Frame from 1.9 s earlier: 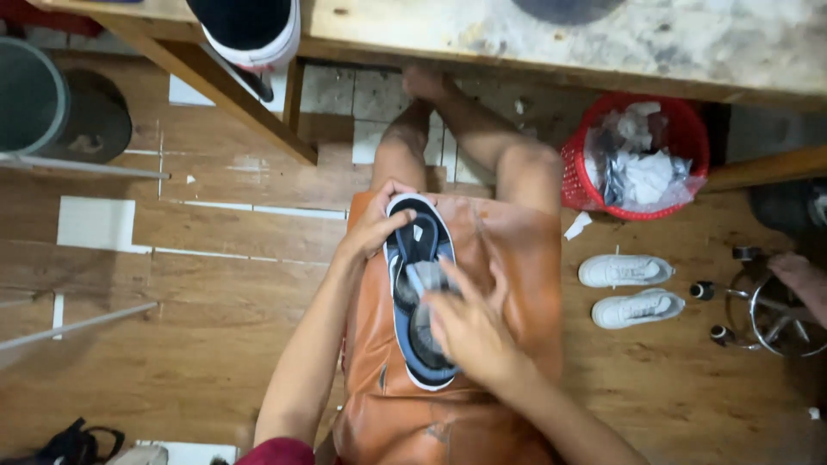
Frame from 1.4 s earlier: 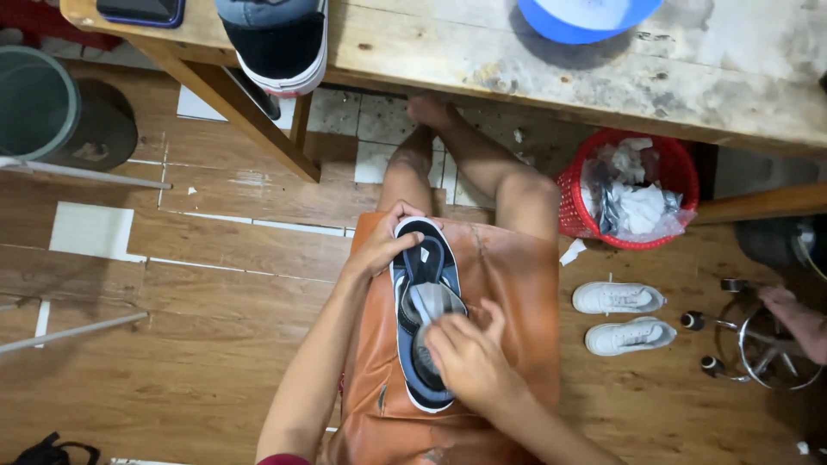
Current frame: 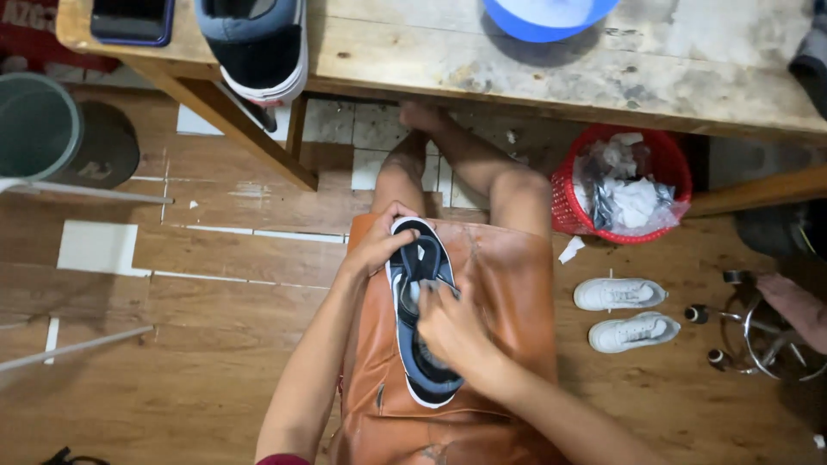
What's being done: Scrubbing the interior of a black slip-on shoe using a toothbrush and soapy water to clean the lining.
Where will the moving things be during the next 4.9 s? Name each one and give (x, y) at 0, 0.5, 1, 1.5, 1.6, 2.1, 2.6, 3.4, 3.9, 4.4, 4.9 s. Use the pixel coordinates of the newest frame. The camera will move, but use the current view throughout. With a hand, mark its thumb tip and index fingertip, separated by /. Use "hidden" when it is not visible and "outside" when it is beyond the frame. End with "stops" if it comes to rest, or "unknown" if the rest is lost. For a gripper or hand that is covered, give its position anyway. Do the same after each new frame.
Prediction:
black and blue slip-on shoe: (424, 311) (426, 304) (422, 311) (399, 301) (394, 299) (396, 288) (393, 286) (393, 234) (384, 244) (375, 253) (393, 301)
white toothbrush: (425, 289) (417, 308) (418, 287) hidden hidden hidden hidden hidden hidden hidden (395, 301)
left hand: (409, 237)/(410, 221) (421, 231)/(418, 211) (424, 234)/(422, 216) (394, 229)/(398, 213) (389, 226)/(393, 210) (392, 225)/(398, 212) (392, 222)/(397, 207) (393, 226)/(405, 210) unknown
right hand: (429, 323)/(428, 304) (432, 330)/(430, 319) (424, 307)/(422, 292) (404, 300)/(409, 289) (402, 302)/(405, 295) (397, 291)/(401, 275) (400, 290)/(405, 276) unknown

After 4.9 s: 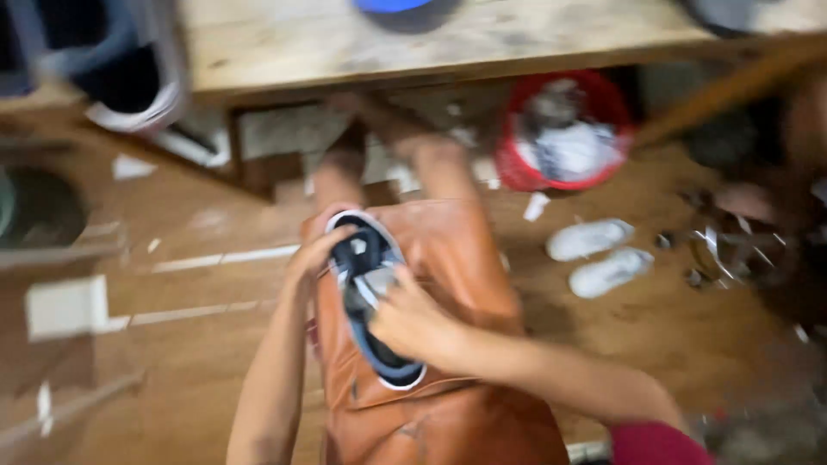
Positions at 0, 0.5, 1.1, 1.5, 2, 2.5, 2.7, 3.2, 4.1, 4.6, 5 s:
black and blue slip-on shoe: (373, 298) (373, 293) (387, 298) (393, 288) (391, 296) (395, 294) (395, 299) (400, 293) (401, 296) (384, 295) (385, 289)
white toothbrush: (371, 298) (364, 293) (383, 315) (382, 296) (385, 294) (387, 300) (382, 286) (395, 301) (392, 283) (539, 207) outside
left hand: (364, 231)/(362, 211) (362, 222)/(365, 200) (364, 233)/(369, 211) (388, 217)/(388, 198) (387, 228)/(388, 206) (387, 228)/(387, 203) (389, 231)/(389, 209) (388, 228)/(392, 203) (374, 234)/(379, 212) (344, 238)/(343, 207) (322, 258)/(311, 231)
right hand: (380, 312)/(371, 316) (378, 311)/(382, 314) (404, 348)/(413, 348) (393, 331)/(398, 336) (399, 307)/(405, 313) (404, 331)/(409, 332) (389, 291)/(389, 283) (418, 325)/(419, 318) (403, 299)/(410, 300) (581, 261)/(562, 231) outside

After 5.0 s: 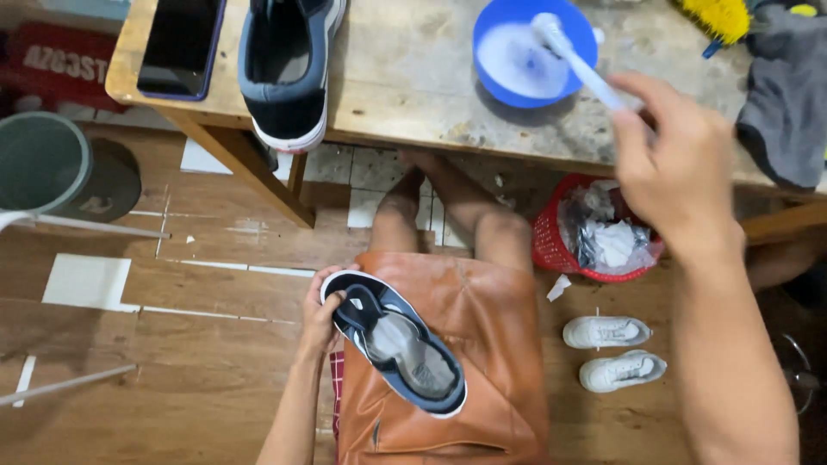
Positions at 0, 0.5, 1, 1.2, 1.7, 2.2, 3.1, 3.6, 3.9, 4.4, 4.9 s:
black and blue slip-on shoe: (395, 342) (415, 336) (407, 339) (406, 338) (401, 344) stops
white toothbrush: (584, 70) (564, 47) (463, 357) (420, 368) (408, 344) (404, 369) (408, 340) (407, 338) (416, 346) (397, 322) (403, 354)
left hand: (344, 298)/(340, 270) (378, 282)/(375, 249) (385, 269)/(396, 249) (391, 269)/(397, 248) (400, 270)/(400, 252) (398, 263)/(399, 250) (408, 272)/(405, 260) (414, 274)/(412, 260) (409, 277)/(407, 263) (398, 269)/(399, 256) (400, 271)/(404, 256)
right hand: (627, 115)/(620, 78) (594, 70)/(593, 52) (501, 397)/(492, 374) (440, 389)/(432, 366) (425, 363)/(417, 352) (424, 414)/(412, 381) (415, 361)/(413, 344) (410, 365)/(405, 339) (415, 372)/(409, 356) (395, 335)/(389, 316) (416, 374)/(406, 353)

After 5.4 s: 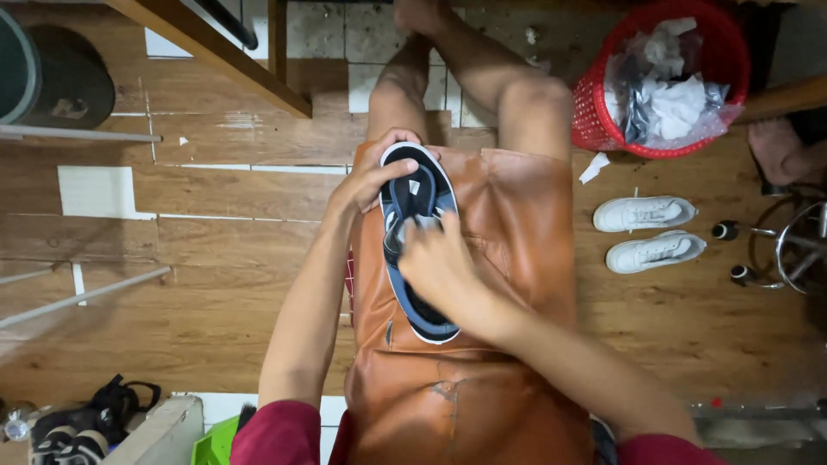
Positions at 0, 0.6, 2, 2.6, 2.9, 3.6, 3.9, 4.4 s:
white toothbrush: (421, 225) (420, 256) (415, 252) (414, 231) (413, 229) (429, 228) (439, 237) (438, 242)
left hand: (420, 164)/(419, 140) (414, 159)/(418, 138) (386, 133)/(416, 136) (404, 138)/(421, 142) (407, 137)/(423, 135) (401, 134)/(419, 139) stops
right hand: (415, 248)/(409, 235) (432, 287)/(421, 273) (443, 281)/(424, 257) (428, 243)/(423, 215) (430, 233)/(427, 211) (434, 246)/(432, 241) (441, 257)/(436, 245) (450, 268)/(449, 261)

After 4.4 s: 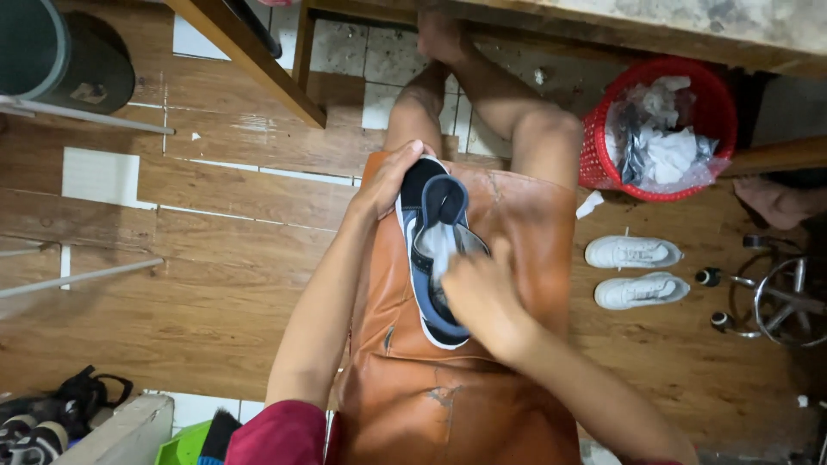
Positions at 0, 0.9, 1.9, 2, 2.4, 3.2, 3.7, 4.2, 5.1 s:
black and blue slip-on shoe: (439, 252) (439, 255) (445, 251) (442, 249) (440, 244) (438, 236) (438, 224) (443, 220) (439, 230)
white toothbrush: (447, 251) (439, 240) (441, 237) (440, 235) (439, 236) (436, 238) (448, 238) (441, 220) (455, 251)
left hand: (421, 142)/(438, 151) (423, 142)/(436, 152) (427, 139)/(438, 147) (418, 130)/(431, 145) (405, 128)/(432, 142) (390, 122)/(425, 155) (392, 117)/(426, 148) (397, 109)/(433, 142) (389, 120)/(422, 148)
right hand: (457, 277)/(456, 270) (452, 248)/(446, 228) (458, 248)/(446, 226) (457, 252)/(444, 231) (440, 236)/(436, 232) (449, 249)/(441, 220) (462, 285)/(452, 247) (455, 229)/(450, 217) (471, 299)/(461, 261)

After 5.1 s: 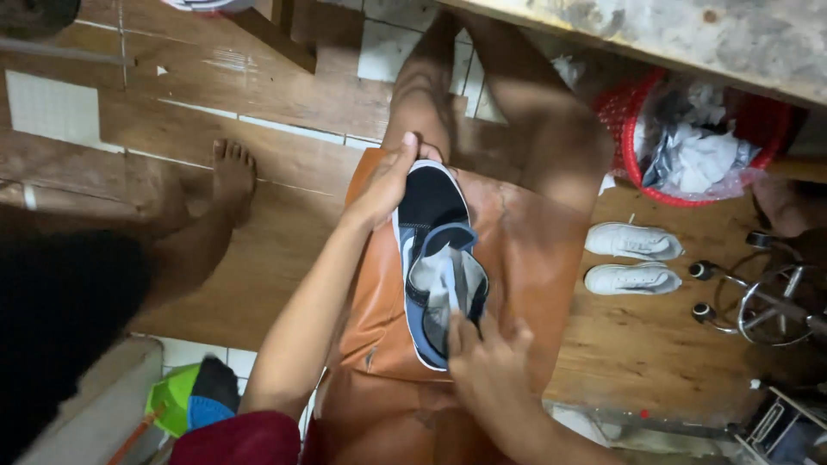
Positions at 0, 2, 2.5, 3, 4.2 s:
black and blue slip-on shoe: (439, 266) (430, 266) (440, 272) (442, 284) (439, 268)
white toothbrush: (452, 292) hidden (813, 333) outside (462, 303)
left hand: (407, 134)/(437, 168) (400, 148)/(415, 148) (414, 154)/(427, 155) (423, 163)/(441, 167) (428, 157)/(445, 160)
right hand: (460, 348)/(457, 307) (453, 2)/(457, 3) (697, 106)/(689, 87) outside (468, 335)/(471, 328)

